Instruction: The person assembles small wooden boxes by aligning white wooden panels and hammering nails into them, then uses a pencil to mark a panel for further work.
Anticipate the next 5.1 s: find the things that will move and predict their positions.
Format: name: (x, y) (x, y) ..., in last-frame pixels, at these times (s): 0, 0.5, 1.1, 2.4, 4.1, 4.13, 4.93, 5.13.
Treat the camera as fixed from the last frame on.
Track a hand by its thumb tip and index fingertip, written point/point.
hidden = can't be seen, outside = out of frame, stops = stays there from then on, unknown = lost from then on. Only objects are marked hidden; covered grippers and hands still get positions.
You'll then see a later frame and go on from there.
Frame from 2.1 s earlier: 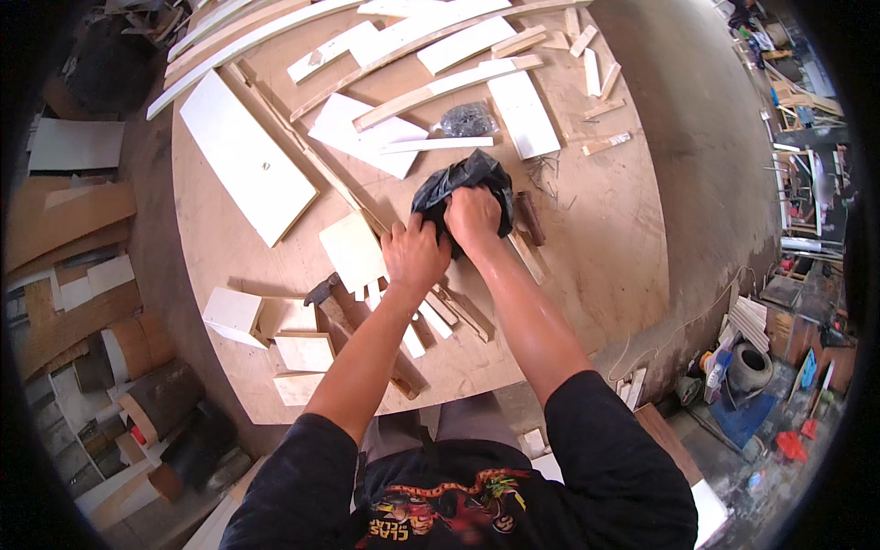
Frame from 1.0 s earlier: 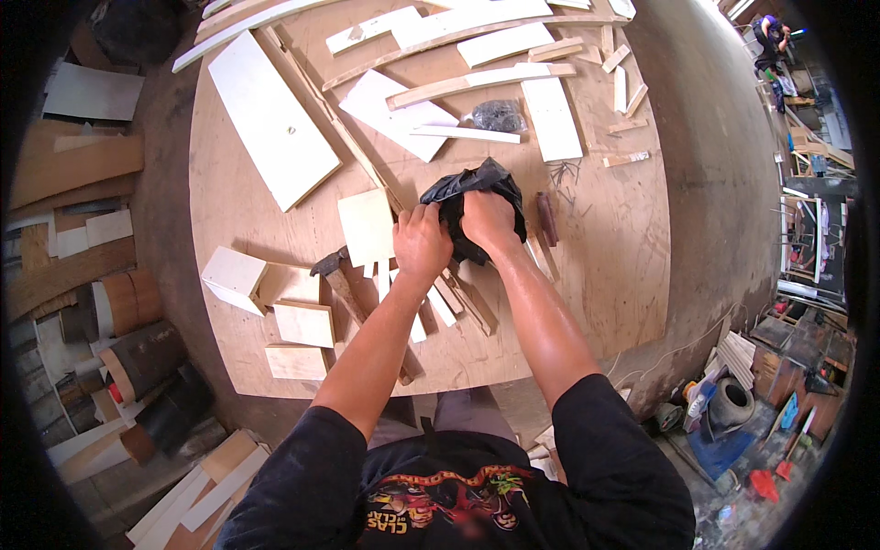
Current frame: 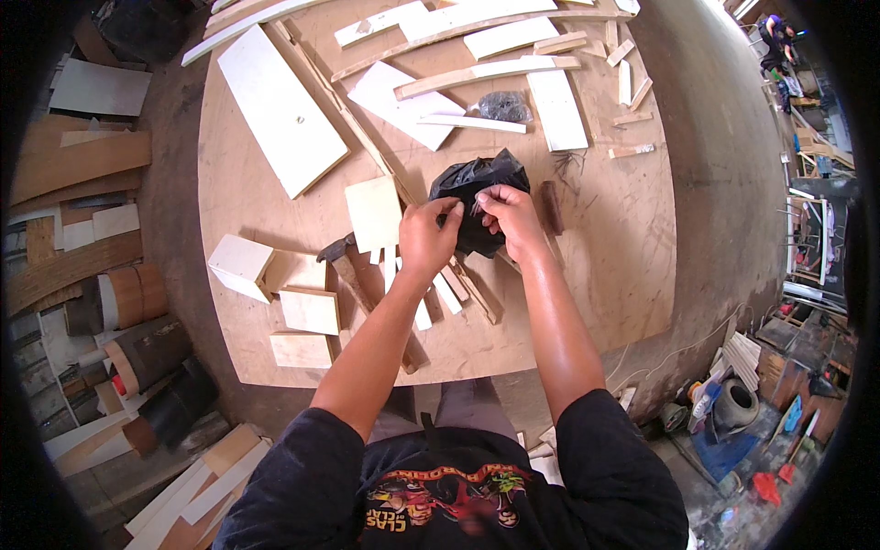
hammer with wooden handle: (352, 282) (352, 282) (352, 282) (352, 282) (352, 282) (352, 282) (388, 272) (371, 292)
small metal nail: (477, 205) (380, 286) (286, 350) (290, 328) (291, 326) (292, 326) stops
small metal nail: (480, 206) (387, 284) hidden (348, 337) stops
left hand: (459, 212)/(453, 204) (375, 288)/(376, 280) (274, 345)/(281, 348) (292, 327)/(287, 323) stops
right hand: (478, 196)/(477, 199) (392, 273)/(391, 278) (334, 341)/(341, 342) (307, 353)/(306, 332) (324, 340)/(327, 322) (333, 333)/(337, 318) (399, 302)/(415, 302) (386, 328)/(399, 324)

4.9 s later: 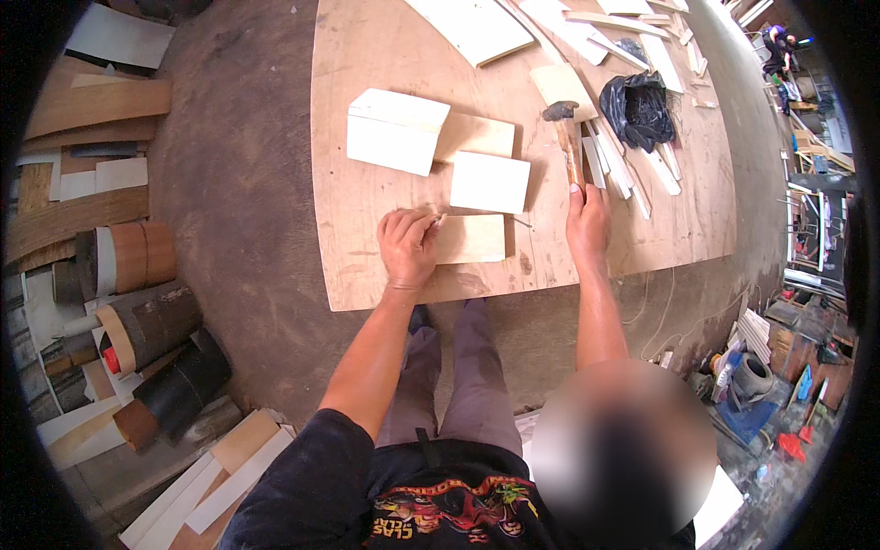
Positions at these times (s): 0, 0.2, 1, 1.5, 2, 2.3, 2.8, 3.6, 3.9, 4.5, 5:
hammer with wooden handle: (571, 151) (565, 164) (472, 256) (473, 255) (469, 255) (472, 248) (466, 255) (468, 253) (522, 242) (571, 221) (571, 221)
small metal nail: (523, 224) (523, 224) (523, 224) (523, 224) (523, 224) (523, 224) (523, 224) (523, 224) (521, 223) (520, 222) (495, 244)
left hand: (435, 223)/(433, 217) (435, 223)/(433, 218) (432, 227)/(434, 220) (437, 228)/(436, 215) (449, 258)/(425, 219) (451, 254)/(427, 221) (451, 254)/(427, 221) (450, 253)/(427, 219) (445, 253)/(426, 219) (469, 269)/(467, 252) (484, 259)/(488, 245)
right hand: (574, 187)/(581, 191) (569, 208)/(572, 210) (492, 305)/(498, 269) (494, 304)/(501, 266) (493, 307)/(502, 268) (496, 303)/(502, 262) (490, 304)/(496, 264) (490, 304)/(498, 266) (526, 293)/(541, 259) (522, 236)/(529, 226) (497, 244)/(504, 233)

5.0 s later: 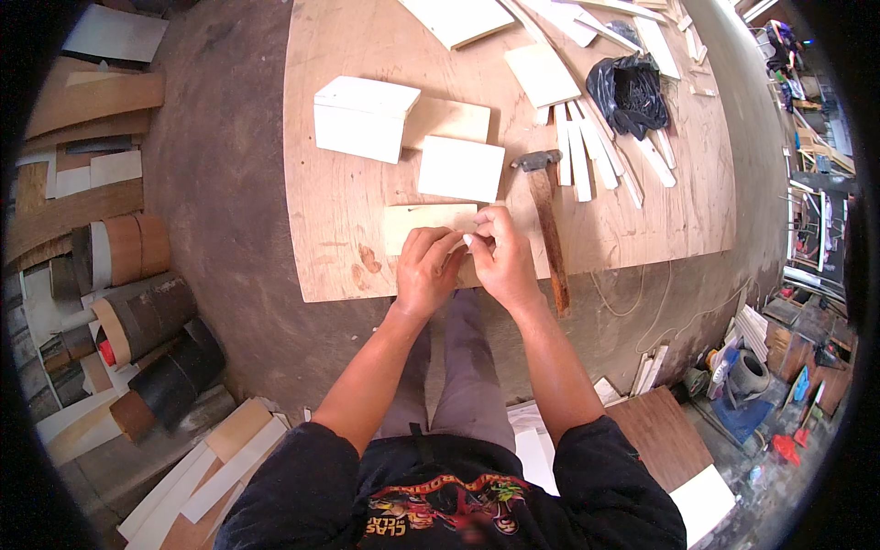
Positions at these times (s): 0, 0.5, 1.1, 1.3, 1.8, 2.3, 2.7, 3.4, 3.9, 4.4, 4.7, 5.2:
hammer with wooden handle: (547, 220) (547, 220) (547, 220) (547, 220) (547, 220) (548, 206) (554, 199) (485, 250) (478, 249) (478, 250) (505, 259) (482, 252)
small metal nail: (465, 235) (448, 214) (445, 208) (445, 209) (445, 210) (445, 213) (452, 213) hidden hidden hidden (456, 214) hidden
left hand: (458, 250)/(461, 235) (450, 217)/(446, 211) (443, 212)/(440, 204) (444, 211)/(441, 206) (442, 213)/(439, 208) (444, 216)/(443, 210) (448, 217)/(449, 210) (448, 218)/(450, 210) (446, 221)/(450, 209) (446, 223)/(448, 210) (454, 242)/(449, 220) (458, 256)/(452, 229)
right hand: (471, 234)/(479, 222) (479, 241)/(490, 233) (530, 252)/(539, 246) (533, 249)/(543, 243) (534, 248)/(548, 237) (534, 240)/(556, 223) (544, 237)/(563, 218) (494, 292)/(511, 251) (489, 293)/(504, 254) (488, 293)/(504, 255) (501, 299)/(523, 264) (489, 297)/(507, 258)

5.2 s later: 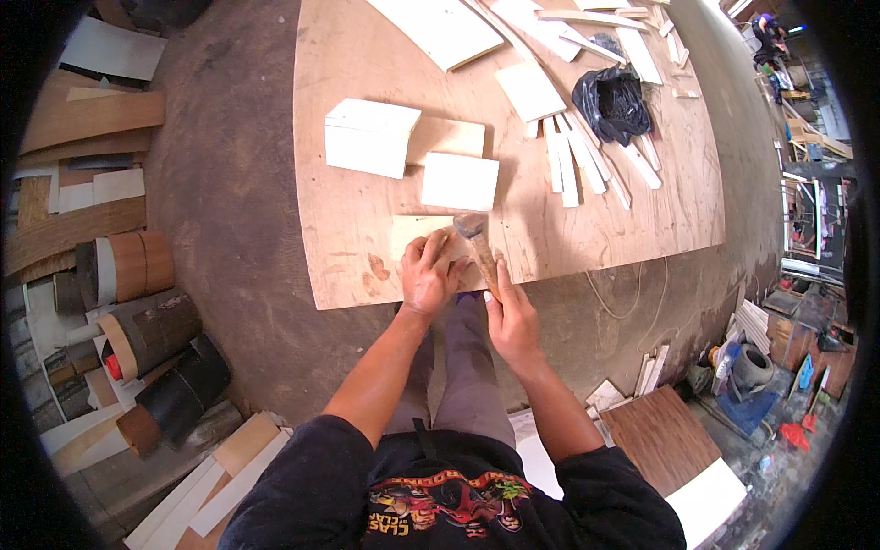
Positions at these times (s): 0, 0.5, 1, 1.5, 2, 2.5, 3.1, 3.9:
hammer with wooden handle: (483, 253) (477, 253) (478, 255) (531, 213) stops
narrow rectangular wooden panel: (429, 231) (429, 230) (429, 229) (439, 235) (438, 244) (460, 181) (388, 173) (400, 164)
white L-shaped panel assembly: (370, 137) (370, 137) (370, 137) (370, 137) (370, 137) (356, 148) (384, 201) (396, 199)
left hand: (460, 262)/(453, 237) (463, 261)/(454, 237) (463, 262)/(455, 237) (421, 245)/(391, 223) (410, 241)/(395, 234) (337, 113)/(321, 135) (370, 199)/(375, 185) (386, 167)/(385, 161)
right hand: (491, 298)/(506, 261) (487, 295)/(502, 258) (487, 290)/(503, 257) (531, 247)/(542, 215) (467, 268)/(468, 223) (497, 200)/(483, 204) (426, 205)/(430, 171) (439, 176)/(447, 159)

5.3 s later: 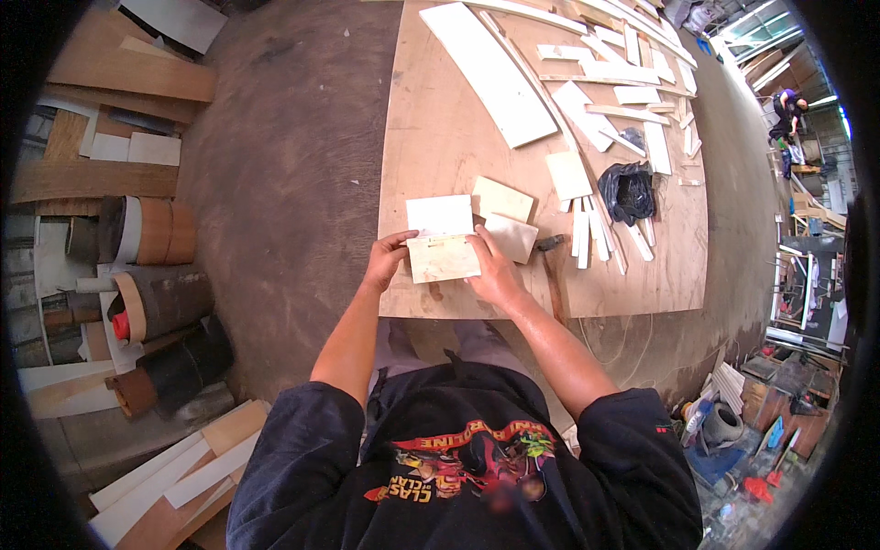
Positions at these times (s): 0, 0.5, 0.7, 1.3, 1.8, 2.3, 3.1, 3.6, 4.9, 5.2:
left hand: (411, 249)/(416, 234) (400, 240)/(406, 235) (401, 239)/(406, 236) (407, 241)/(409, 237) (401, 241)/(399, 241) stops
right hand: (470, 275)/(470, 235) (468, 271)/(463, 228) (469, 266)/(460, 223) (467, 269)/(459, 225) (468, 240)/(467, 224) stops

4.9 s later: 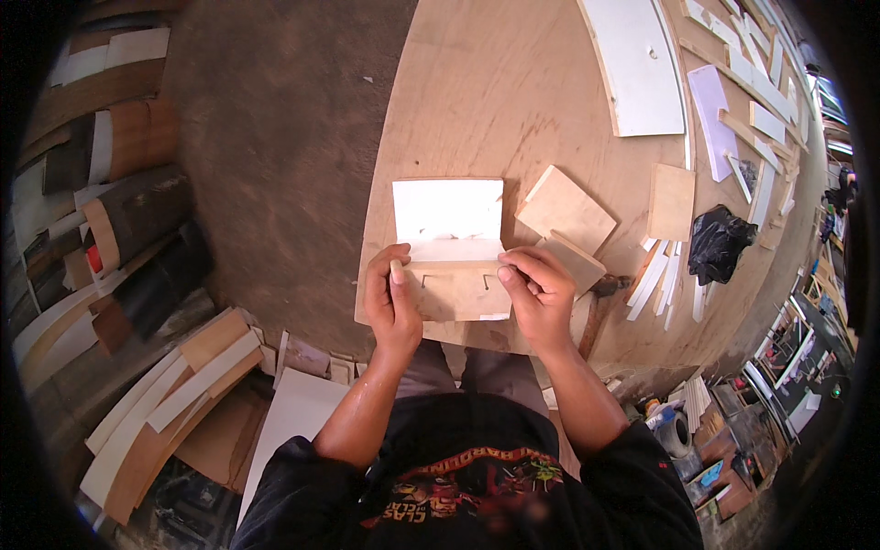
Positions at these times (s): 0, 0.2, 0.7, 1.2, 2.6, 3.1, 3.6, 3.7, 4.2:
hammer with wooden handle: (598, 316) (598, 316) (598, 316) (598, 316) (513, 296) (517, 306) (510, 310) (519, 308) (507, 301)
narrow rectangular wooden panel: (455, 291) (456, 286) (453, 265) (461, 253) (465, 242) stops
white L-shaped panel assembly: (448, 220) (447, 216) (446, 204) (449, 199) stops
left hand: (396, 269)/(401, 253) (397, 256)/(402, 242) (395, 222)/(397, 224) (401, 206)/(407, 218) stops
right hand: (503, 269)/(504, 257) (499, 261)/(502, 249) (493, 240)/(496, 230) (498, 227)/(503, 216) (510, 348)/(529, 312) (512, 361)/(536, 326) (514, 358)/(539, 326) (515, 362)/(540, 329) (507, 352)/(530, 316)

